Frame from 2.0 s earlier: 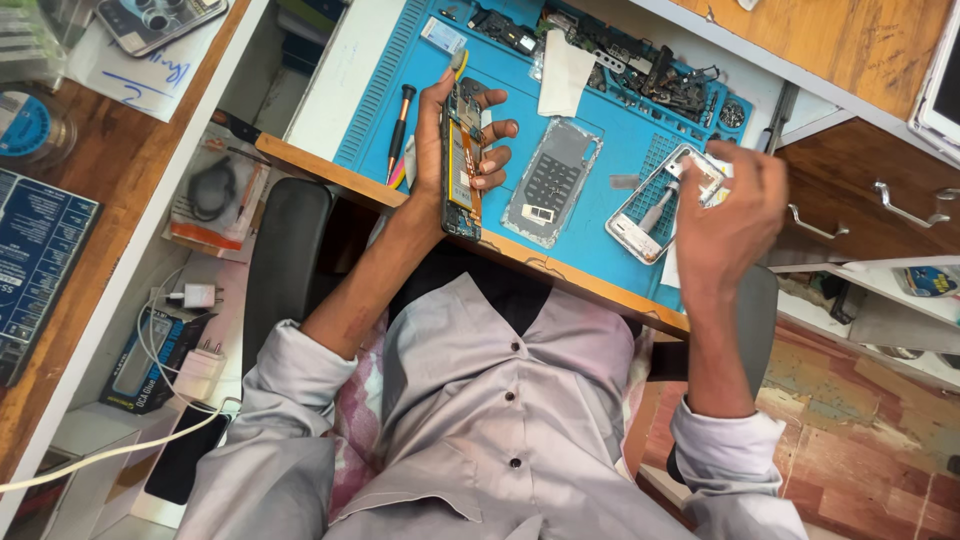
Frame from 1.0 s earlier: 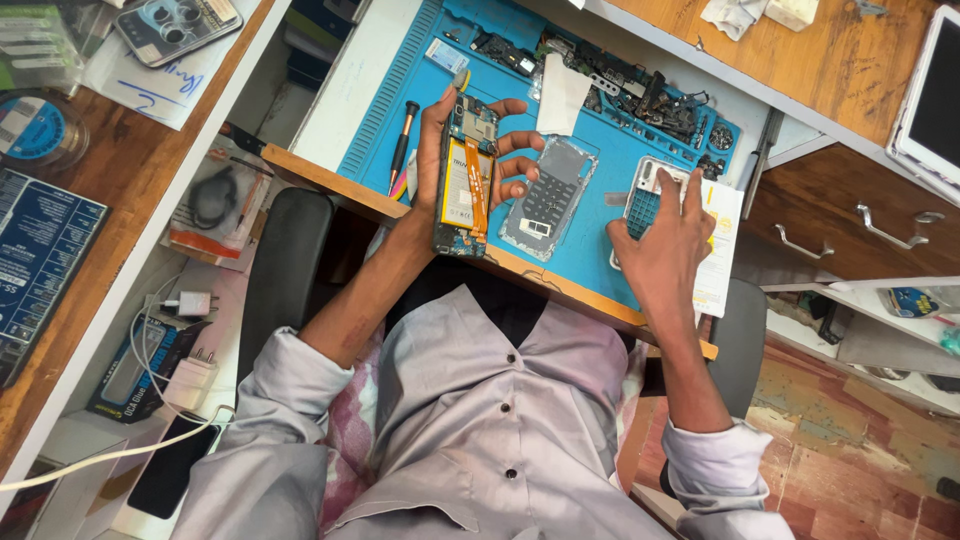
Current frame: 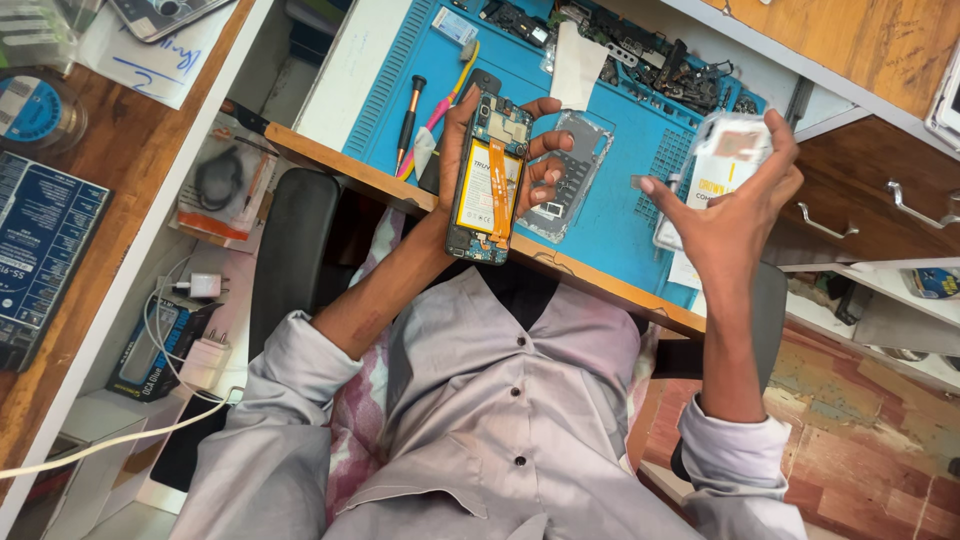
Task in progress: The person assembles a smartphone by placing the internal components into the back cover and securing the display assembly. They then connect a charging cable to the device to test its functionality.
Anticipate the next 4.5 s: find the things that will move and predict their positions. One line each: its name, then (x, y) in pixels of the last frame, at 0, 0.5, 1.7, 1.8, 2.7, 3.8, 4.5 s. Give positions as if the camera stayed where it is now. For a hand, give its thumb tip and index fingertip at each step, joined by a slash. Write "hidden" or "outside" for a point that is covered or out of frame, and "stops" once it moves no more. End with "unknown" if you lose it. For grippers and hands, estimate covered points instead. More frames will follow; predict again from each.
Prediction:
smartphone display assembly with exposed battery and boards: (489, 180) (491, 180) (500, 192) (501, 195) (516, 218) stops
white phone back housing frame: (714, 183) (705, 182) (658, 203) (658, 201) (640, 207) (632, 206) (620, 206)
left hand: (466, 88)/(558, 105) (468, 89)/(558, 106) (481, 98)/(573, 114) (481, 101)/(576, 114) (503, 132)/(593, 142) (507, 136)/(597, 148) (519, 140)/(593, 152)
right hand: (649, 191)/(774, 122) (646, 191)/(753, 129) (608, 206)/(600, 181) (597, 208)/(583, 193) (563, 229)/(560, 208) (548, 245)/(557, 210) (539, 247)/(556, 207)

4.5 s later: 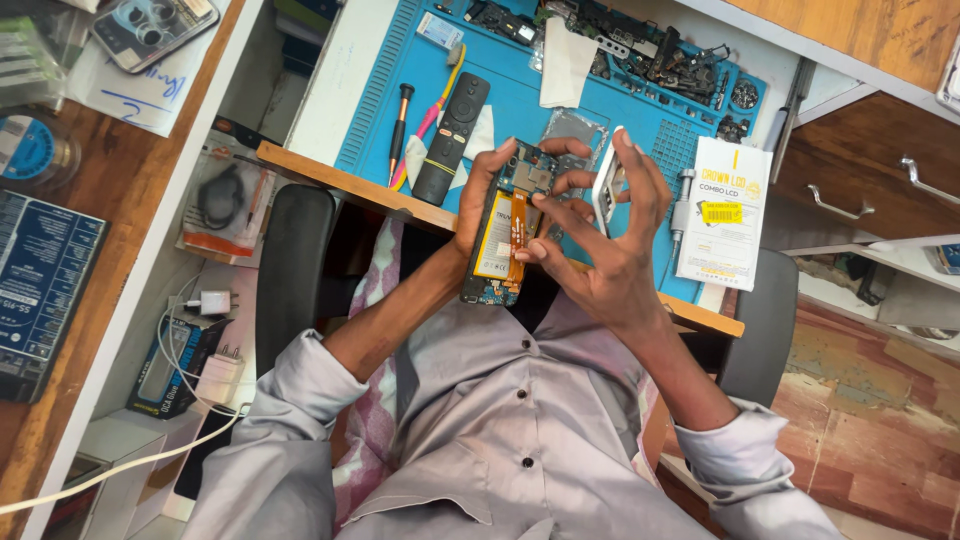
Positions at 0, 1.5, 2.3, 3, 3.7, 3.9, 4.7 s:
smartphone display assembly with exposed battery and boards: (507, 224) (533, 243) (534, 241) (567, 237) (534, 242) (539, 247) (539, 257)
white phone back housing frame: (609, 198) (532, 247) (533, 243) (579, 235) (544, 239) (546, 245) (543, 256)
left hand: (503, 138)/(578, 145) (495, 155)/(568, 147) (487, 156)/(545, 169) (550, 194)/(552, 145) (525, 200)/(528, 198) (551, 201)/(554, 200) (567, 226)/(579, 193)
right hand: (530, 243)/(545, 203) (503, 272)/(552, 172) (506, 271)/(533, 209) (576, 249)/(570, 189) (554, 249)/(550, 223) (571, 241)/(562, 239) (575, 250)/(547, 230)

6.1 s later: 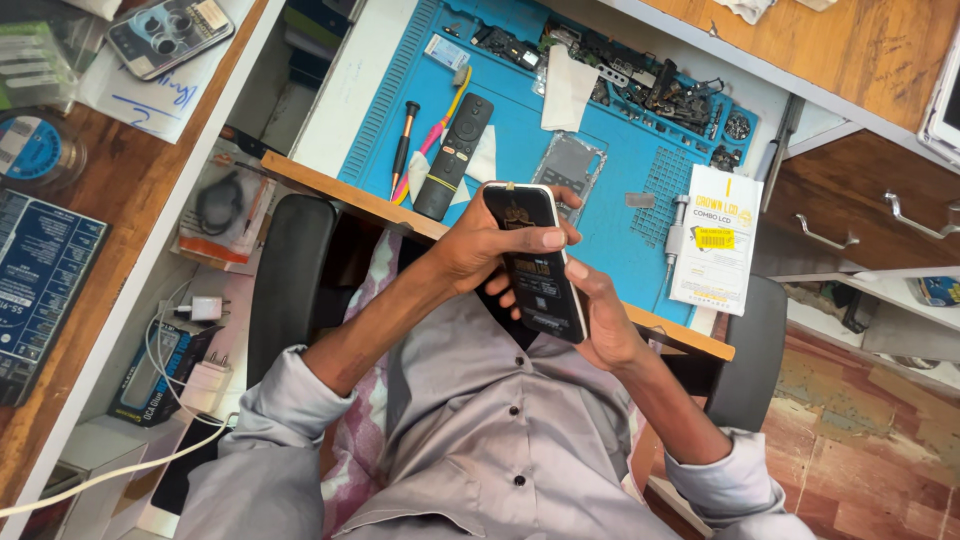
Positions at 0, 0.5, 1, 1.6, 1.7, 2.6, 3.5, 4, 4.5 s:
left hand: (553, 237)/(569, 210) (561, 233)/(560, 230) (561, 235)/(560, 235) (566, 242)/(563, 239) (568, 244)/(566, 236) (564, 241)/(556, 238) stops
right hand: (576, 256)/(512, 267) (571, 247)/(498, 265) (569, 254)/(497, 266) (569, 259)/(500, 265) (570, 260)/(500, 265) (568, 253)/(501, 262) (591, 243)/(501, 260) (606, 249)/(501, 260) (605, 246)/(502, 261)

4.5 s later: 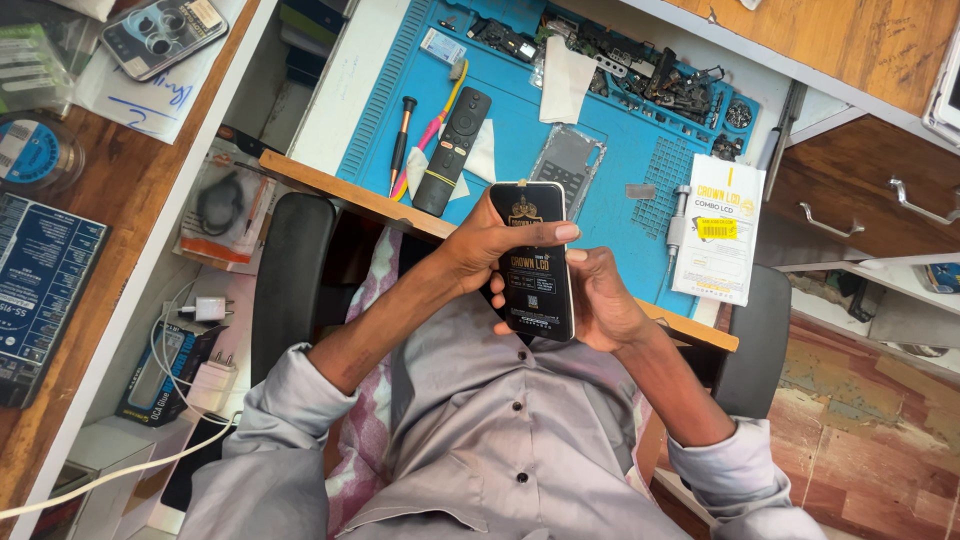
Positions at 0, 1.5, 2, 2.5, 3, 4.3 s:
smartphone display assembly with exposed battery and boards: (533, 260) (533, 260) (532, 260) (533, 260) (533, 260) (510, 205)
white phone back housing frame: (537, 260) (537, 260) (537, 260) (537, 260) (537, 260) (516, 202)
left hand: (564, 232)/(553, 226) (564, 231)/(553, 225) (564, 231)/(552, 228) (565, 231)/(552, 227) (564, 231)/(552, 230) (501, 162)/(497, 157)
right hand: (605, 240)/(502, 256) (609, 245)/(503, 258) (601, 239)/(503, 259) (603, 238)/(503, 257) (572, 241)/(502, 259) (559, 249)/(530, 229)

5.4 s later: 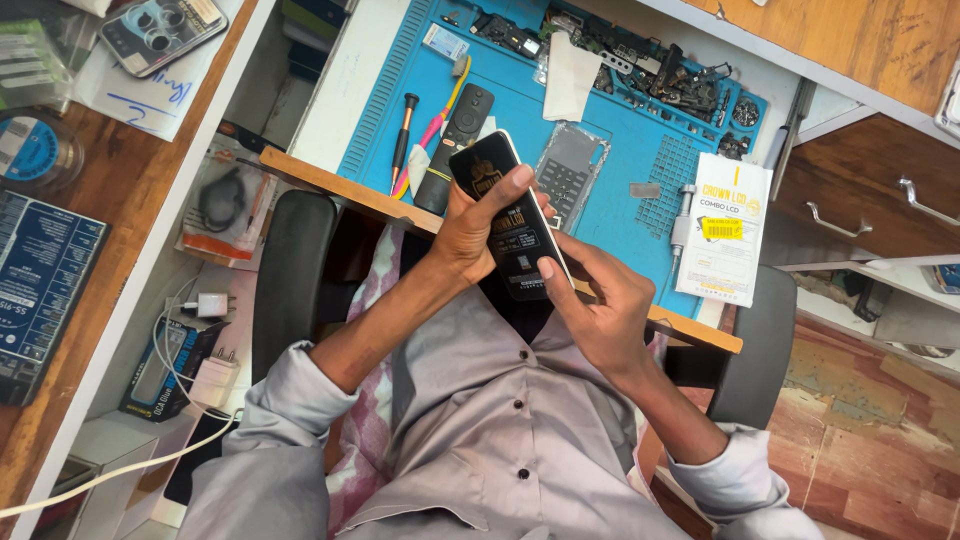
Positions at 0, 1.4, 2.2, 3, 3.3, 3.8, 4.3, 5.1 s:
smartphone display assembly with exposed battery and boards: (507, 214) (510, 277) (527, 273) (522, 257) stops
white phone back housing frame: (513, 213) (510, 279) (535, 275) (528, 258) stops
left hand: (525, 176)/(524, 178) (484, 187)/(542, 209) (571, 220)/(563, 199) (566, 196)/(562, 183) stops
right hand: (543, 259)/(550, 226) (499, 318)/(522, 250) (560, 279)/(550, 263) (563, 254)/(552, 234) stops

